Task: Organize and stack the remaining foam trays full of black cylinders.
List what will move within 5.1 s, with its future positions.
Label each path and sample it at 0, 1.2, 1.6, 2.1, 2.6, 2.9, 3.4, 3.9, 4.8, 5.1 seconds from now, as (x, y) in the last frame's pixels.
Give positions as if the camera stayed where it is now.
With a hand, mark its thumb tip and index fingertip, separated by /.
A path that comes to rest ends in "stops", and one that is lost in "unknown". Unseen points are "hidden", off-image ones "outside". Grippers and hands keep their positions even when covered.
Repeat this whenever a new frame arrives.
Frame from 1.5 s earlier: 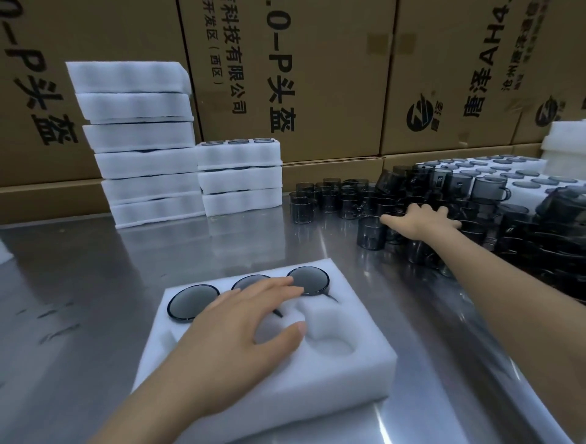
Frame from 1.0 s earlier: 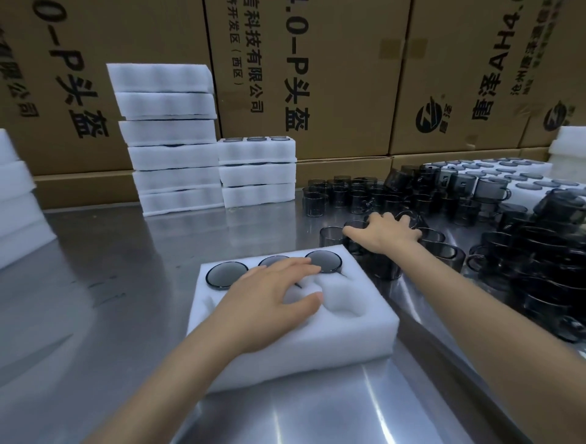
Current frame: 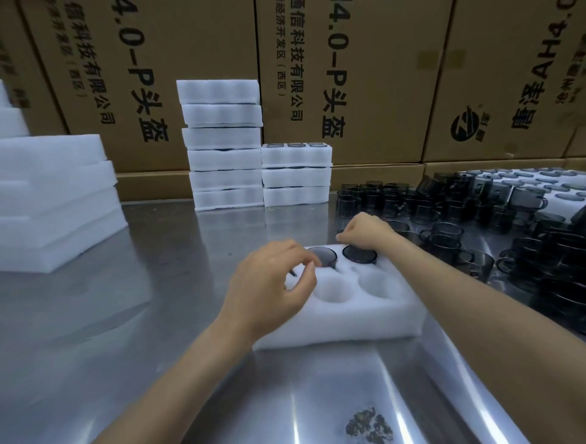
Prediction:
smoky glass mug: (348, 236) (264, 284) (268, 296) (283, 294) stops
smoky glass mug: (401, 260) (401, 260) (401, 260) (408, 264) (414, 268) (385, 217) (315, 279) (331, 279) (333, 283) (329, 289)
left hand: (309, 262)/(316, 268) (289, 302)/(274, 268) (272, 326)/(277, 287) (266, 325)/(273, 279) (269, 324)/(279, 288) (269, 323)/(280, 291) (272, 322)/(283, 294) (274, 325)/(284, 292) (309, 312)/(317, 270) (316, 315)/(318, 293)
right hand: (339, 236)/(352, 245) (282, 295)/(282, 286) (283, 305)/(263, 271) (369, 234)/(351, 219) (402, 266)/(395, 264) (398, 223)/(392, 221) (325, 280)/(333, 284) (337, 282)/(343, 284) (330, 290)/(321, 256) (327, 297)/(316, 263)

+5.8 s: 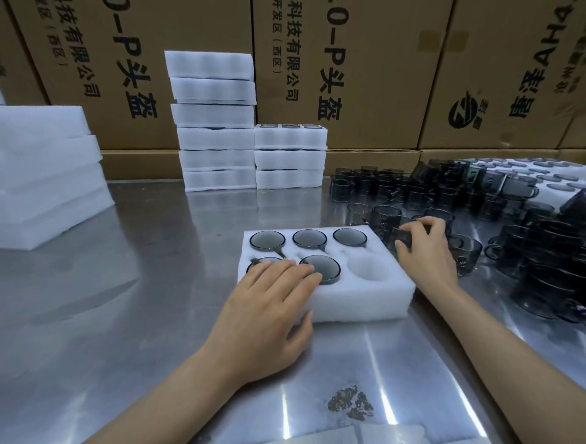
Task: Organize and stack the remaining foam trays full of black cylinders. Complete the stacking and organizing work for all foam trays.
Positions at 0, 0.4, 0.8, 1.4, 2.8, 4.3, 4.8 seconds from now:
smoky glass mug: (403, 239) (405, 244) (373, 246) (369, 255) (367, 266) (367, 266) hidden
left hand: (304, 310)/(310, 280) (300, 307)/(309, 278) (301, 306)/(309, 278) (303, 307)/(310, 279) (267, 268)/(262, 257) unknown
right hand: (398, 240)/(402, 230) (382, 238)/(398, 239) (345, 252)/(352, 228) (338, 258)/(362, 245) (383, 253)/(374, 269) unknown

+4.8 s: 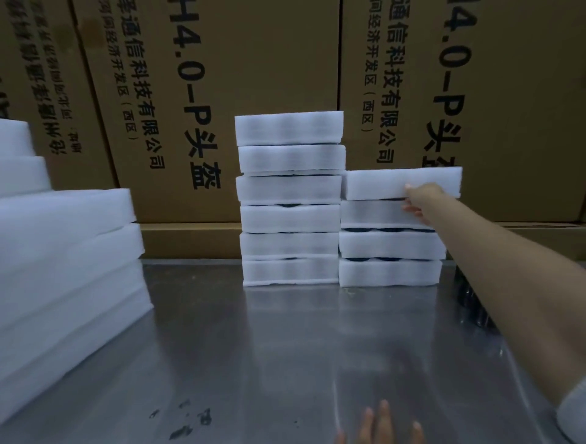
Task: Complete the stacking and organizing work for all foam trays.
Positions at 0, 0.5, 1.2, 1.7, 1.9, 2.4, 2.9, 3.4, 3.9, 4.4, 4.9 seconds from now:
white foam tray: (60, 222) (60, 222) (60, 222) (60, 222) (1, 225) (82, 151) outside outside outside outside outside

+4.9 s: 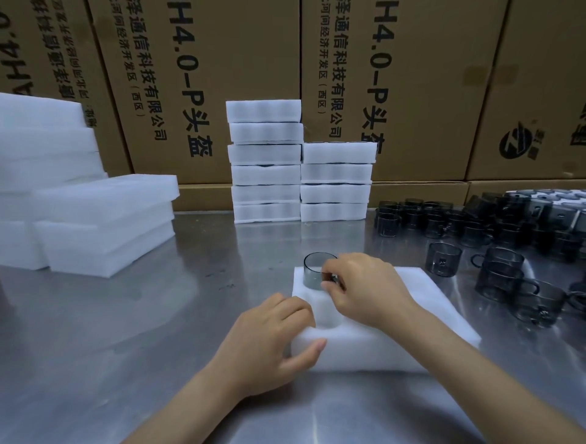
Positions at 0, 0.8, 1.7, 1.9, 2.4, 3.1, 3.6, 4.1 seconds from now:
smoky glass mug: (320, 272) (320, 277) (337, 278) stops
smoky glass mug: (443, 259) (443, 259) (416, 235) (379, 236) (365, 269) (360, 279) stops
smoky glass mug: (498, 281) (498, 281) (498, 281) (498, 281) (498, 281) (498, 281) (498, 281) (468, 275)
left hand: (324, 338)/(307, 332) (310, 278)/(323, 275) (345, 269)/(344, 261) (346, 269)/(345, 261) (335, 269)/(347, 262) (359, 290)/(363, 268) stops
right hand: (324, 276)/(325, 280) (325, 278)/(310, 264) (424, 234)/(420, 237) (387, 242)/(386, 243) (369, 272)/(371, 275) (370, 279)/(356, 260) (420, 247)/(425, 228) (450, 270)/(459, 275)

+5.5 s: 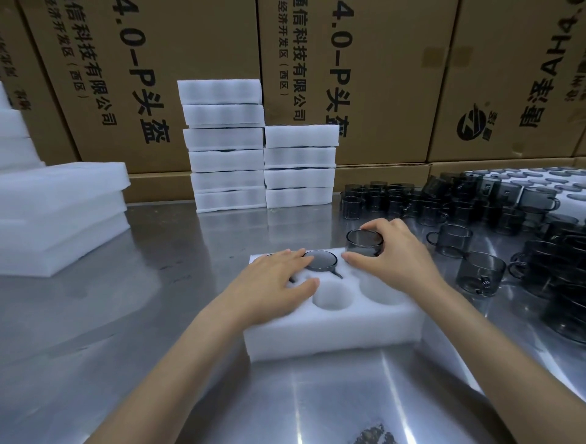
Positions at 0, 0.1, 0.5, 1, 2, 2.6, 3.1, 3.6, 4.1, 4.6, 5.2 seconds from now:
smoky glass mug: (480, 273) (480, 273) (480, 273) (480, 273) (486, 278) (425, 277) (431, 287) (346, 264) (273, 287) (277, 291) (271, 300)
left hand: (316, 278)/(316, 249) (315, 277)/(315, 249) (336, 271)/(335, 233) (362, 287)/(361, 244) (338, 261)/(342, 261) (335, 262)/(342, 268) (325, 255)/(334, 262) (258, 262)/(264, 244) (291, 311)/(276, 267) (278, 311)/(271, 278) (274, 329)/(275, 266)
right hand: (342, 252)/(360, 228) (341, 252)/(359, 227) (386, 217)/(369, 200) (365, 256)/(349, 232) (444, 269)/(476, 253) (402, 263)/(415, 275) (420, 299)/(403, 266) (334, 233)/(363, 252) (257, 285)/(268, 265) (263, 294)/(264, 251) (269, 293)/(259, 258)

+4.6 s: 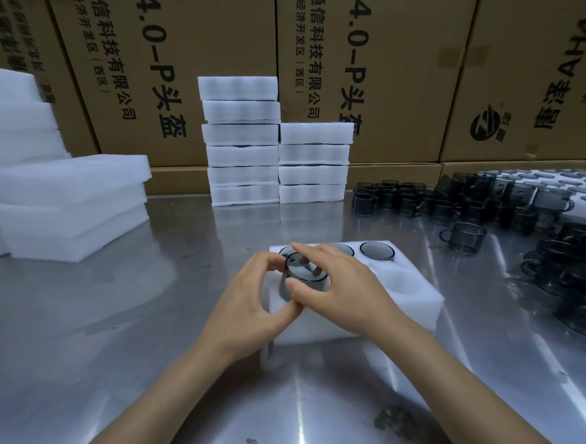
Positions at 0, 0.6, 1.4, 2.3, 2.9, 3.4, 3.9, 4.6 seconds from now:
smoky glass mug: (467, 238) (467, 238) (467, 238) (433, 225) (355, 274) (353, 274) (348, 285) (355, 282)
left hand: (303, 296)/(295, 266) (299, 313)/(299, 255) (297, 320)/(304, 273) (302, 320)/(313, 290) (302, 320)/(312, 288) (322, 318)/(328, 262) (335, 318)/(339, 288) (336, 306)/(342, 284)
right hand: (288, 280)/(288, 241) (294, 280)/(283, 247) (416, 214)/(407, 200) (416, 219)/(437, 202) (332, 287)/(343, 255) (350, 274)/(338, 232) (345, 293)/(327, 255) (469, 255)/(493, 243)

